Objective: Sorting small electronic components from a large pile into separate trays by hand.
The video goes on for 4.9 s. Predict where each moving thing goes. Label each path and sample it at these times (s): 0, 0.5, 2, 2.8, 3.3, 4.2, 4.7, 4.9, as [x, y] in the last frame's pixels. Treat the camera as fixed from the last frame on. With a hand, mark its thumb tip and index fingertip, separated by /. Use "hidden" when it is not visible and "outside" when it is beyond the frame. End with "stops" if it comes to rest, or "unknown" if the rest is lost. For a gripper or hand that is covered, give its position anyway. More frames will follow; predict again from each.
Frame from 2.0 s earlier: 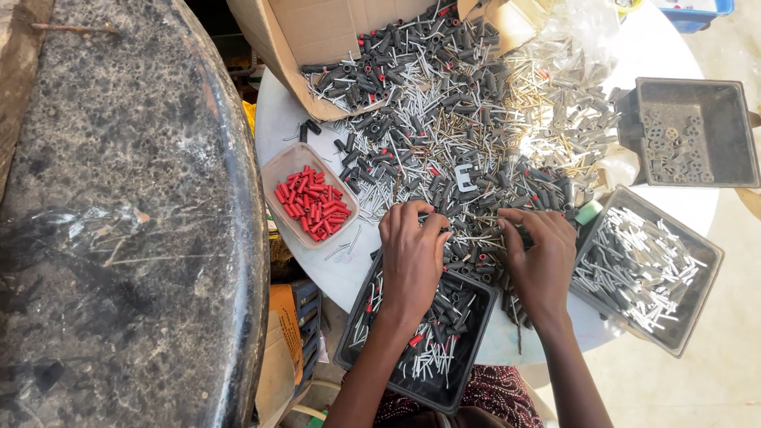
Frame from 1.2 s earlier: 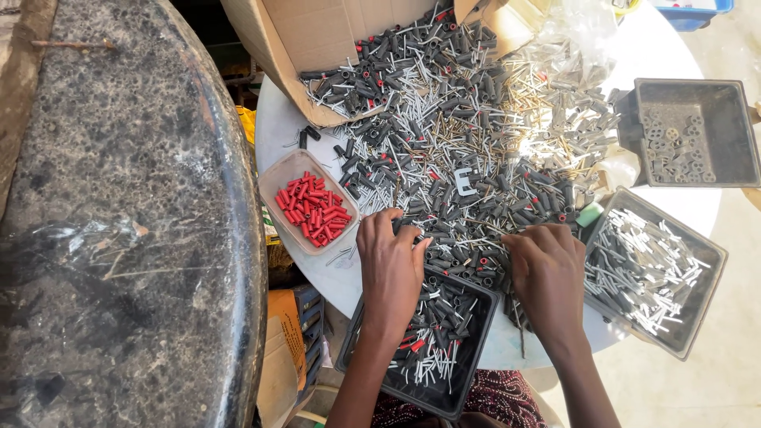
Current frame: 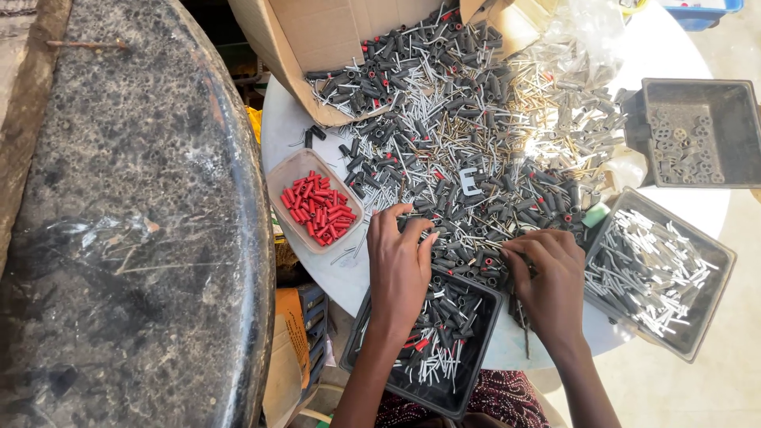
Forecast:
left hand: [434, 234]/[427, 228] [440, 240]/[429, 215] [474, 260]/[468, 256] [448, 241]/[439, 233] [423, 243]/[406, 223] [433, 241]/[422, 227] [430, 223]/[426, 208] [424, 224]/[420, 209]
right hand: [503, 250]/[505, 247] [504, 257]/[506, 248] [524, 204]/[542, 203] [489, 224]/[495, 223] [491, 234]/[493, 230] [496, 227]/[506, 224] [487, 214]/[497, 206] [469, 220]/[480, 213]

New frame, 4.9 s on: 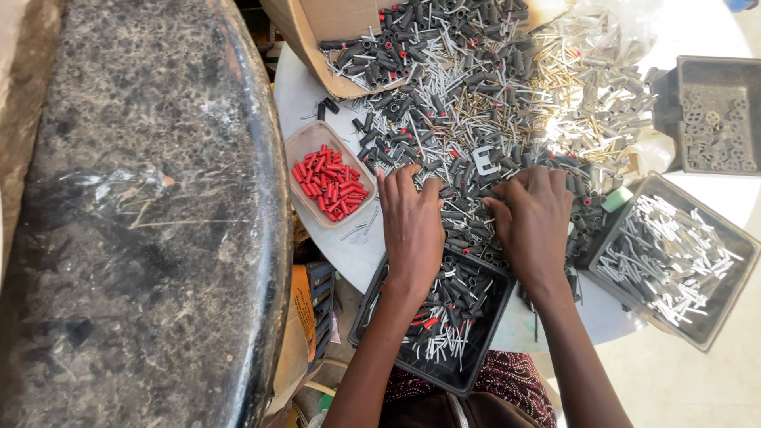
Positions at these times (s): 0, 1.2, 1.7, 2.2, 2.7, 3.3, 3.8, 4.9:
left hand: [439, 203]/[436, 187] [410, 191]/[407, 178] [424, 203]/[419, 190] [421, 197]/[415, 187] [400, 149]/[399, 145] [395, 137]/[392, 133] [411, 142]/[408, 135] [491, 207]/[485, 203]
right hand: [485, 201]/[498, 194] [501, 208]/[499, 195] [464, 223]/[467, 222] [498, 214]/[503, 211] [491, 218]/[499, 216] [491, 216]/[499, 216] [495, 216]/[501, 216] [491, 215]/[490, 209]

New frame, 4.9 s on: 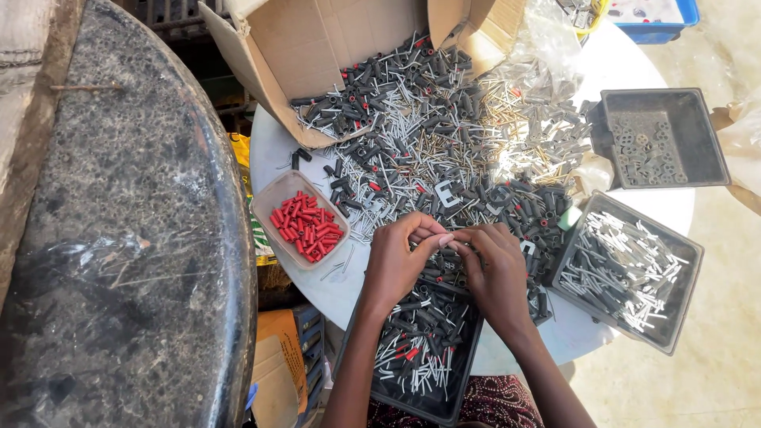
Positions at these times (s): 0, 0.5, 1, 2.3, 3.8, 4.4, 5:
small red sleeve: hidden [476, 228] [471, 232] [452, 242] hidden hidden hidden
left hand: [449, 235]/[444, 232] [412, 215]/[410, 215] [432, 235]/[432, 213] [438, 242]/[429, 234] [443, 252]/[435, 235] [434, 242]/[432, 240] [431, 247]/[421, 249]
right hand: [452, 242]/[451, 237] [482, 232]/[483, 226] [477, 238]/[477, 236] [467, 227]/[465, 222] [477, 212]/[486, 197] [503, 236]/[508, 235] [473, 242]/[484, 236]

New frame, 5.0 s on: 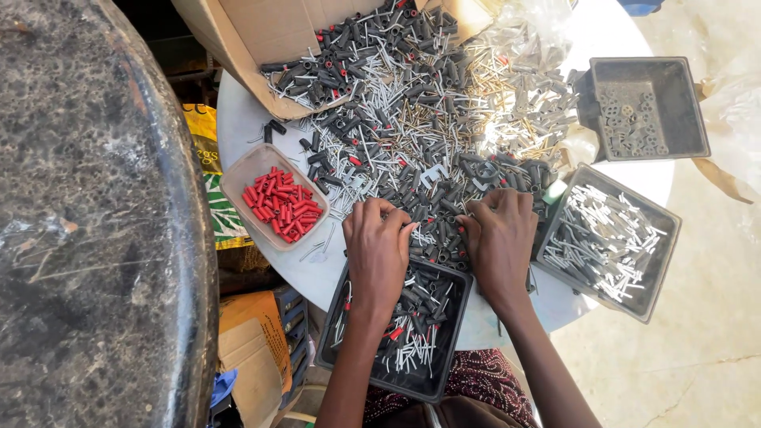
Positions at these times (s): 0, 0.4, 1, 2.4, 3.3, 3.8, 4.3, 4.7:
black tubular sleeve with wires: hidden hidden hidden hidden [412, 222] [428, 234] [433, 236] [407, 230]
short white wire: hidden hidden hidden hidden [440, 228] [402, 222] [387, 226] [376, 229]
left hand: [415, 224]/[405, 226] [427, 230]/[413, 213] [430, 221]/[420, 215] [406, 223]/[404, 211] [400, 216]/[400, 208] [422, 228]/[413, 210] [420, 229]/[415, 221] [397, 226]/[395, 220]
right hand: [458, 217]/[469, 211] [441, 222]/[444, 217] [474, 217]/[475, 185] [504, 210]/[504, 207] [458, 234]/[456, 227] [438, 234]/[437, 228] [443, 239]/[448, 238] [464, 221]/[460, 215]

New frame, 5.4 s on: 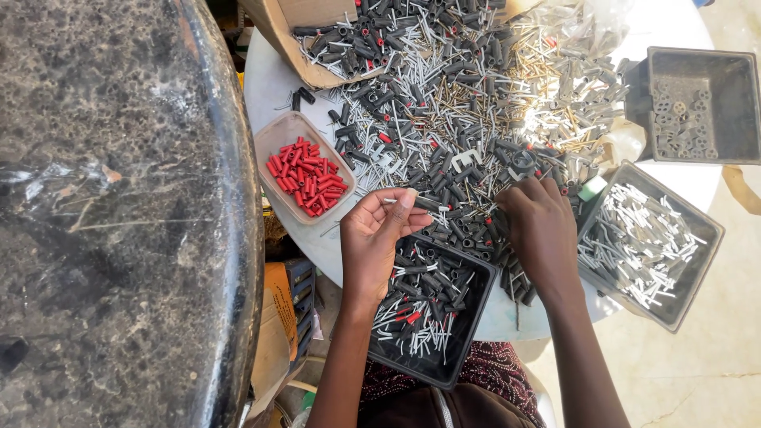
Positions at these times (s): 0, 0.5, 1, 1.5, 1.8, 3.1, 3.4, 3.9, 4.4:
black tubular sleeve with wires: [427, 204] [435, 207] [446, 212] [448, 225] [442, 224] [414, 204] [417, 207] [418, 205] [427, 206]
short white wire: [394, 201] [401, 203] [411, 206] [413, 213] [404, 217] [381, 206] [384, 208] [380, 210] [389, 208]
short white wire: hidden [500, 201] [471, 217] [463, 233] hidden hidden hidden hidden hidden
left hand: [409, 195]/[411, 194] [419, 199]/[421, 197] [431, 203]/[433, 202] [436, 213]/[435, 208] [428, 215]/[423, 213] [394, 200]/[402, 190] [397, 201]/[405, 192] [394, 200]/[403, 195] [411, 202]/[409, 188]
right hand: [501, 204]/[499, 206] [520, 195]/[521, 197] [486, 216]/[486, 214] [462, 231]/[466, 226] [493, 140]/[497, 146] [467, 202]/[459, 203] [459, 208]/[454, 206] [460, 211]/[457, 212] [465, 211]/[460, 213]

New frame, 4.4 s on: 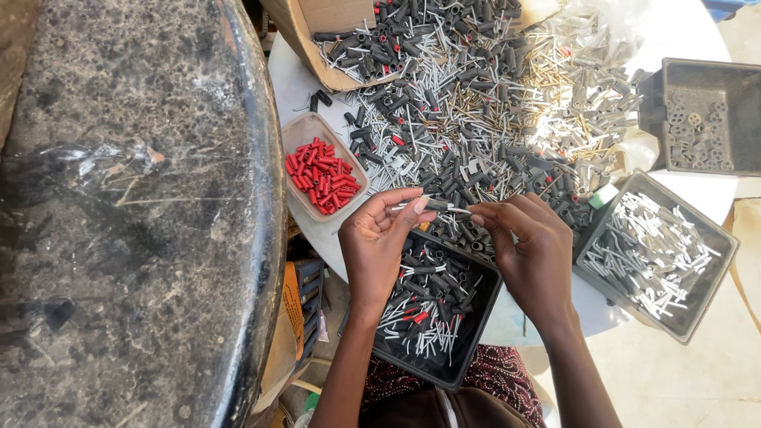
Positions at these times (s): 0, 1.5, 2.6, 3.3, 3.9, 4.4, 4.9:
black tray of sleeved wire components: [422, 309] [422, 309] [424, 305] [389, 298] [400, 301] stops
black tubular sleeve with wires: [436, 206] [462, 236] hidden hidden hidden hidden hidden
short white wire: [459, 210] [477, 237] hidden hidden hidden hidden hidden
left hand: [421, 202]/[419, 189] [450, 228]/[463, 221] [380, 262]/[376, 257] [336, 259]/[333, 259] [349, 259]/[348, 257] [353, 263]/[352, 267] [355, 263]/[353, 269]
right hand: [474, 212]/[469, 213] [488, 238]/[479, 244] [448, 232]/[439, 205] [624, 175]/[622, 156] [596, 176]/[605, 147] [668, 262]/[650, 250] [537, 333]/[542, 312]

